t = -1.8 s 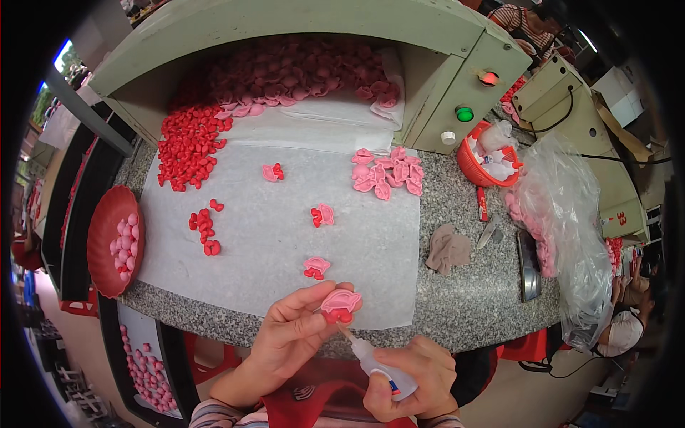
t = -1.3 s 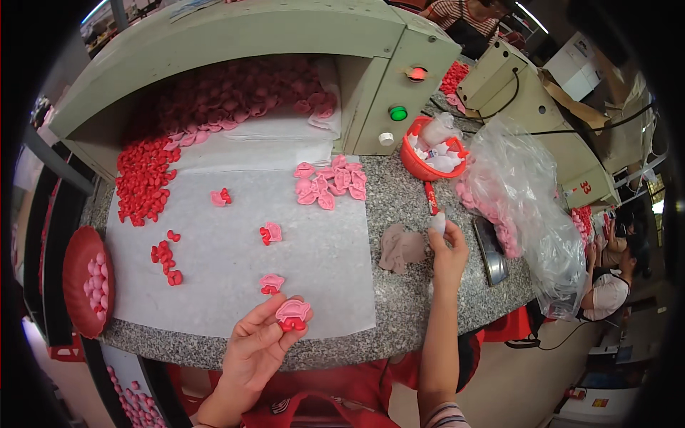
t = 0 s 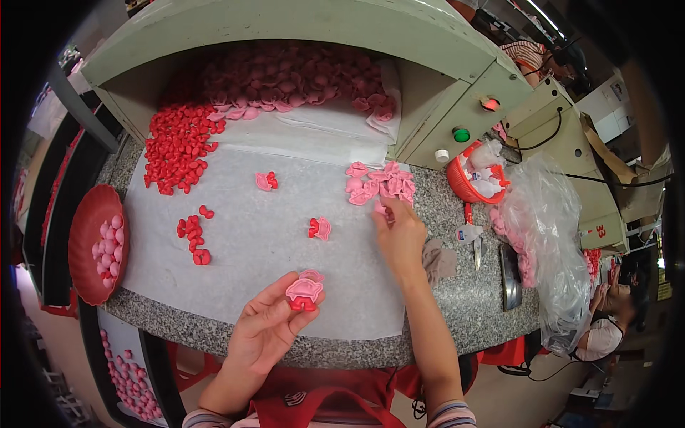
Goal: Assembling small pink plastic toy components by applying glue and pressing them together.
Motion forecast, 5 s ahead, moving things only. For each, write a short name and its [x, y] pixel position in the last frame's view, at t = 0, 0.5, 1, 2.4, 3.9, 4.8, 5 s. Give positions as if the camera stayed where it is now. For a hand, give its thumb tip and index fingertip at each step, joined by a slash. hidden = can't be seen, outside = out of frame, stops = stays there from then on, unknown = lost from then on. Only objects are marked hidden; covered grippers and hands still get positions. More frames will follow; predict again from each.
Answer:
pink toy body half with red feet: [304, 293] [327, 301] [327, 304] [342, 311] [349, 333] [346, 341] [347, 340]
pink toy shell half: [380, 208] [372, 274] [370, 280] [359, 318] [357, 339] [352, 345] [353, 345]
left hand: [279, 303]/[289, 271] [308, 310]/[319, 280] [306, 312]/[318, 283] [323, 321]/[333, 293] [351, 350]/[355, 330] [344, 357]/[349, 345] [344, 355]/[349, 343]
right hand: [376, 218]/[384, 204] [374, 283]/[383, 267] [383, 288]/[392, 278] [365, 326]/[372, 305] [353, 341]/[366, 338] [345, 348]/[359, 347] [346, 346]/[360, 346]

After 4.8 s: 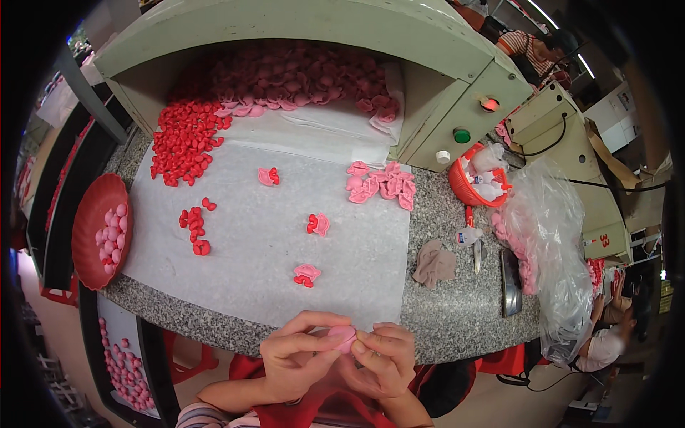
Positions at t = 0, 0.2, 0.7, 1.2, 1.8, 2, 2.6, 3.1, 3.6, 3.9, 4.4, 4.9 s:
pink toy body half with red feet: [339, 336] [341, 335] [343, 335] [344, 346] [341, 346] [340, 345] [341, 344] [343, 342] [339, 342] [343, 337] [349, 324] [345, 326]
pink toy shell half: [346, 341] [346, 341] [348, 340] [348, 352] [344, 350] [343, 349] [343, 347] [345, 345] [341, 344] [345, 339] [351, 325] [347, 327]
left hand: [337, 353]/[342, 340] [337, 350]/[342, 337] [337, 349]/[348, 335] [332, 359]/[342, 348] [327, 356]/[337, 350] [325, 354]/[335, 349] [325, 350]/[336, 340] [328, 347]/[337, 338] [326, 356]/[327, 329] [323, 342]/[332, 333] [329, 331]/[334, 324] [326, 332]/[331, 324]
right hand: [339, 344]/[352, 343] [340, 343]/[353, 342] [341, 343]/[357, 343] [347, 361]/[363, 334] [341, 365]/[344, 332] [342, 361]/[346, 333] [334, 361]/[348, 331] [336, 358]/[352, 329] [342, 353]/[352, 329] [339, 353]/[347, 322] [346, 341]/[353, 313] [342, 342]/[350, 313]

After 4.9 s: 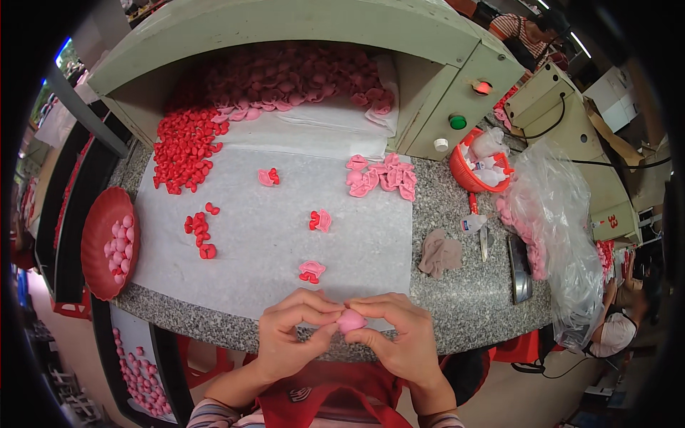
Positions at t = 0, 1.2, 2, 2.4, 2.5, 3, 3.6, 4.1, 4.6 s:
pink toy body half with red feet: [350, 320] [349, 303] [345, 325] [349, 337] [349, 338] [333, 323] [332, 328] [336, 326] [339, 329]
pink toy shell half: [352, 321] [351, 297] [340, 323] [342, 336] [343, 337] [329, 325] [323, 324] [327, 324] [333, 327]
left hand: [332, 326]/[336, 319] [329, 302]/[330, 292] [350, 348]/[354, 314] [353, 350]/[352, 328] [352, 348]/[352, 328] [321, 330]/[333, 309] [324, 336]/[333, 315] [330, 339]/[336, 312] [337, 343]/[345, 313]
right hand: [348, 336]/[354, 307] [362, 289]/[358, 296] [358, 324]/[364, 277] [311, 356]/[330, 298] [311, 356]/[329, 299] [299, 338]/[336, 288] [301, 344]/[329, 298] [310, 345]/[330, 301] [315, 349]/[337, 285]

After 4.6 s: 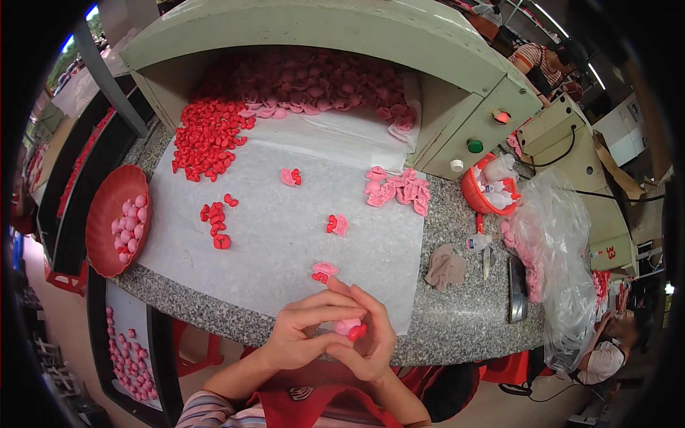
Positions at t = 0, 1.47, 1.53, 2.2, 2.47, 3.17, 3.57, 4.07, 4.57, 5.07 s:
pink toy body half with red feet: [350, 328] [350, 335] [350, 332] [278, 256] [265, 259] [299, 292] [316, 304] [317, 320] [328, 316] [333, 320]
pink toy shell half: [345, 326] [344, 335] [344, 331] [278, 261] [266, 264] [303, 292] [321, 304] [322, 319] [332, 313] [336, 318]
left hand: [345, 342]/[358, 314] [350, 345]/[351, 321] [351, 344]/[354, 319] [252, 249]/[289, 250] [237, 254]/[269, 248] [302, 308]/[302, 282] [322, 326]/[317, 290] [328, 335]/[326, 304] [344, 333]/[334, 298] [346, 334]/[338, 303]
right hand: [325, 346]/[353, 286] [311, 353]/[327, 294] [310, 350]/[329, 293] outside unknown

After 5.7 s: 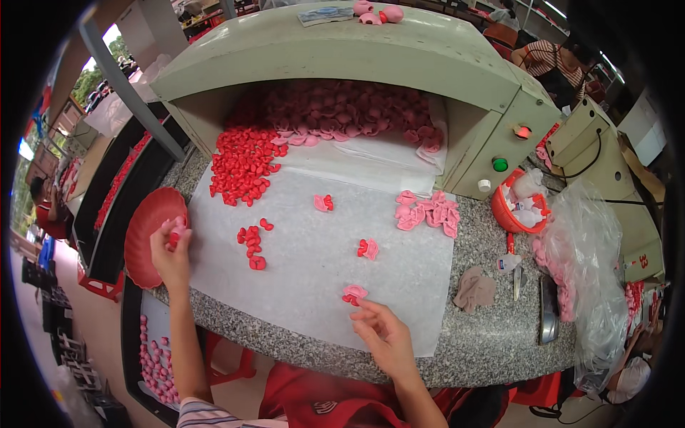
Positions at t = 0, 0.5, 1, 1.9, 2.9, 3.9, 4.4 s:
small glue bottle: [508, 262] [508, 262] [508, 262] [443, 333] [411, 380] stops
pink toy body half with red feet: [323, 202] [325, 203] [377, 276] [382, 302] [386, 319] [388, 324] [390, 326]
left hand: [191, 235]/[180, 222] [312, 198]/[300, 192] [344, 261]/[358, 261] [369, 307]/[386, 290] [363, 310]/[387, 300] [363, 316]/[389, 305] [365, 317]/[390, 306]
right hand: [360, 321]/[362, 301] [358, 339]/[357, 323] [504, 285]/[523, 278] [437, 343]/[449, 323] [402, 379]/[417, 360] stops

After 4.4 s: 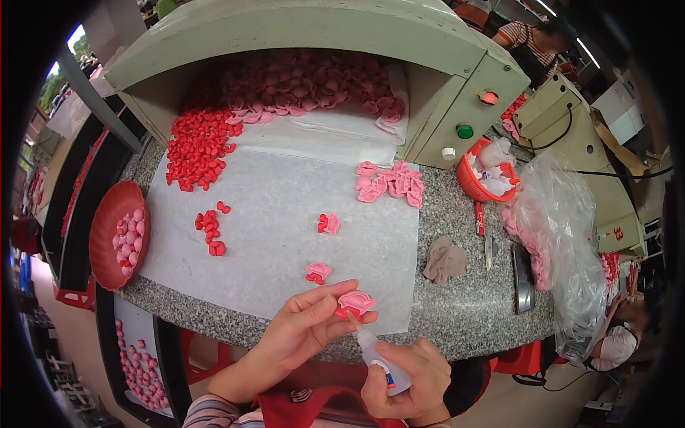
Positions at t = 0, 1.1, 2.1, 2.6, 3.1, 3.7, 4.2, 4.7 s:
small glue bottle: [383, 365] [386, 363] [403, 356] [408, 354] [406, 353] [400, 354] [389, 359] [390, 360]
pink toy body half with red feet: [354, 305] [352, 305] [347, 306] [342, 301] [340, 300] stops
left hand: [328, 297]/[355, 283] [325, 298]/[350, 283] [321, 300]/[346, 283] [317, 295]/[339, 277] stops
right hand: [373, 362]/[388, 342] [375, 359]/[386, 341] [392, 357]/[398, 341] [399, 355]/[404, 339] [398, 355]/[404, 338] [394, 356]/[398, 340] [386, 360]/[386, 344] [380, 359]/[390, 340]

